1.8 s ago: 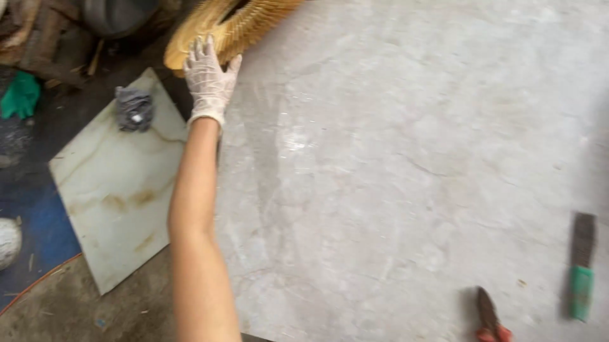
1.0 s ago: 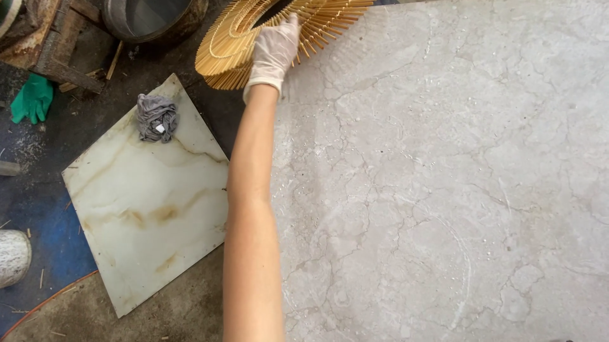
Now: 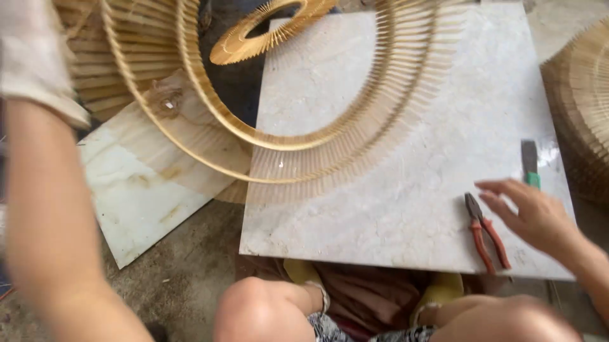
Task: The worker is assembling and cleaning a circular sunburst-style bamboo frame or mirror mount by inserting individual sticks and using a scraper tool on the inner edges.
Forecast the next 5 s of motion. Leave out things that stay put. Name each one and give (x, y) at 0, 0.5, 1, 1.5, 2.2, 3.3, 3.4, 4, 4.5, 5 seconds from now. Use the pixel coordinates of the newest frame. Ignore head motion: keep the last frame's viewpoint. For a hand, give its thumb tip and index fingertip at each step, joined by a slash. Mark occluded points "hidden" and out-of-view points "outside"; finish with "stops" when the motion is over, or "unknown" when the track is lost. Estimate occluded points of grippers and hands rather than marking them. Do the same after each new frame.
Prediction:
round bamboo sunburst frame: (281, 43) (345, 187) (340, 207) (343, 206) (340, 205) (338, 202) (338, 201) (341, 196) stops
left hand: outside/(113, 6) (229, 169)/(235, 168) (304, 205)/(290, 182) (377, 257)/(384, 236) (370, 257)/(380, 237) (383, 242)/(385, 220) (382, 243)/(384, 223) (353, 253)/(356, 232) (371, 252)/(378, 230) (355, 259)/(370, 241)
right hand: (489, 198)/(488, 185) (517, 311)/(513, 289) (388, 333)/(378, 341) (388, 317)/(382, 335) (398, 316)/(391, 329) (398, 302)/(389, 316) (399, 297)/(390, 311) (383, 315)/(374, 326) (386, 302)/(375, 314) (390, 305)/(382, 324)

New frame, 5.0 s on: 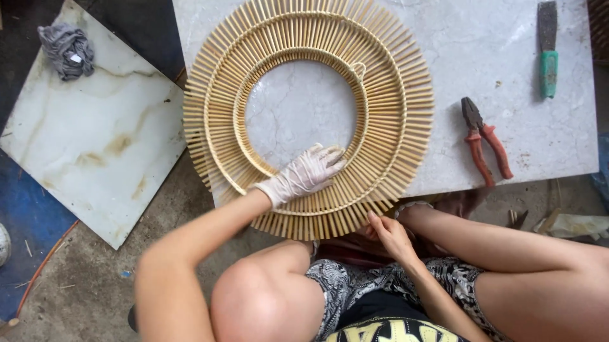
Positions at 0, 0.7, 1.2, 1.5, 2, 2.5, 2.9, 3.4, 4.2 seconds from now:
round bamboo sunburst frame: (301, 115) (315, 106) (330, 108) (328, 108) (320, 104) (318, 103) (311, 108) (309, 100) (305, 103)
left hand: (330, 181)/(344, 159) (349, 166)/(361, 136) (398, 159)/(387, 114) (395, 140)/(386, 106) (382, 138)/(382, 109) (375, 152)/(371, 118) (376, 137)/(371, 110) (344, 157)/(353, 132) (322, 166)/(337, 150)
right hand: (371, 215)/(366, 231) (380, 215)/(370, 228) (385, 209)/(375, 223) (387, 206)/(381, 226) (382, 201)/(375, 219) (371, 214)/(360, 234) (373, 206)/(369, 223) (360, 220)/(357, 230) (351, 242)/(354, 251)

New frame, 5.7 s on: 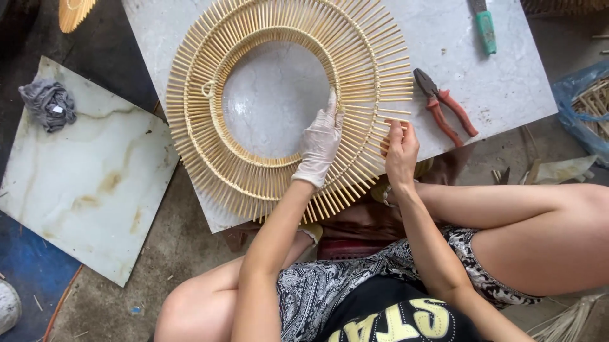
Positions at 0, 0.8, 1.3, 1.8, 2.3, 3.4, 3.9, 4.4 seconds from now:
round bamboo sunburst frame: (278, 99) (258, 95) (263, 98) (270, 107) (270, 113) (265, 115) (266, 115) (270, 115)
left hand: (341, 112)/(332, 87) (313, 135)/(304, 107) (310, 144)/(303, 123) (314, 162)/(308, 138) (313, 162)/(307, 138) (313, 165)/(308, 137) (327, 150)/(323, 124) (329, 151)/(325, 126)
right hand: (397, 122)/(385, 122) (374, 146)/(365, 152) (350, 185)/(348, 187) (362, 190)/(359, 193) (360, 191)/(358, 193) (362, 189)/(356, 194) (364, 184)/(363, 195) (368, 183)/(364, 193)

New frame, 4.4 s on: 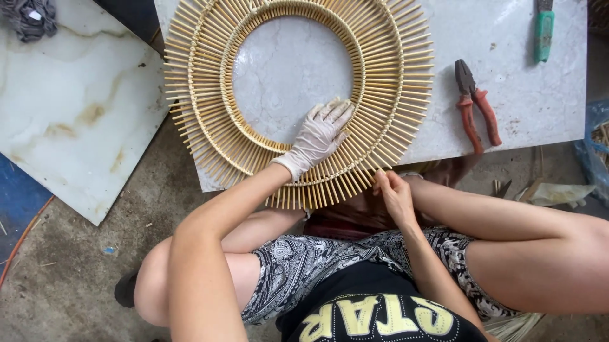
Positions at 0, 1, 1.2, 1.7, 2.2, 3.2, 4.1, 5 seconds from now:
round bamboo sunburst frame: (293, 79) (298, 89) (289, 83) (292, 84) (291, 91) (286, 93) (305, 93) (325, 66)
left hand: (350, 132)/(350, 104) (370, 95)/(358, 56) (366, 102)/(346, 60) (361, 104)/(354, 72) (355, 85)/(315, 21) (351, 92)/(312, 26) (251, 64)/(245, 29) (257, 70)/(238, 45)
right hand: (381, 172)/(373, 181) (383, 175)/(377, 190) (388, 177)/(380, 199) (447, 43)/(459, 35) (413, 8)/(419, 9) outside (384, 55)/(396, 41) (402, 28)/(414, 15)

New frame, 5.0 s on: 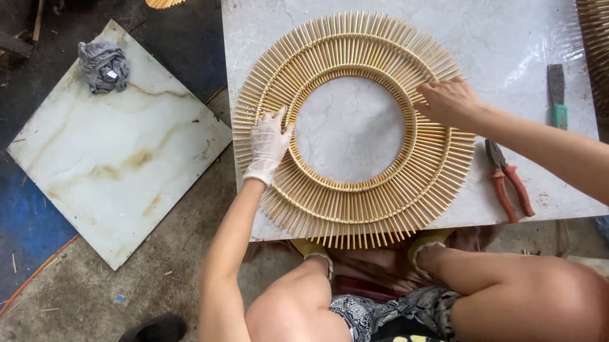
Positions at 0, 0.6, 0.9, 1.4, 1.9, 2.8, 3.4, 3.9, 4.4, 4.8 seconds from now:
round bamboo sunburst frame: (350, 129) (349, 134) (351, 136) (347, 135) (343, 140) (328, 141) (332, 151) (337, 142) (347, 132) (348, 135)
left hand: (292, 127)/(279, 106) (288, 148)/(266, 127) (295, 154)/(277, 133) (288, 127)/(276, 101) (348, 127)/(330, 95) (400, 126)/(371, 75) (397, 130)/(367, 82) (314, 94)/(321, 70) (286, 123)/(271, 99) (290, 113)/(287, 97)
right hand: (415, 108)/(425, 99) (401, 72)/(403, 62) (391, 77)/(391, 72) (405, 107)/(405, 88) (443, 46)/(451, 48) (425, 39)/(430, 51) (406, 35)/(415, 45) (416, 84)/(422, 83) (397, 73)/(397, 63) (383, 73)/(382, 70)

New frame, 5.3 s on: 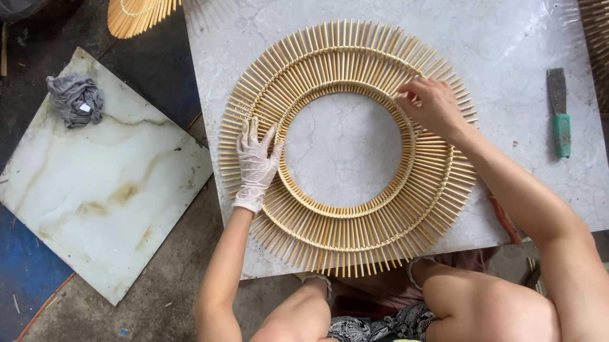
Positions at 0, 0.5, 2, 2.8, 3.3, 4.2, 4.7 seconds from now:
round bamboo sunburst frame: (344, 149) (339, 144) (279, 29) (342, 152) (354, 163) (357, 173) (355, 173)
left hand: (282, 143)/(271, 124) (292, 141)/(274, 116) (274, 113)/(282, 58) (257, 260)/(261, 266) (318, 141)/(306, 108) (349, 112)/(332, 72) (352, 112)/(335, 73)
right hand: (399, 99)/(400, 94) (437, 105)/(437, 97) (389, 308)/(390, 279) (443, 248)/(415, 234) (362, 71)/(359, 57) (344, 37)/(342, 31) (347, 37)/(348, 39)

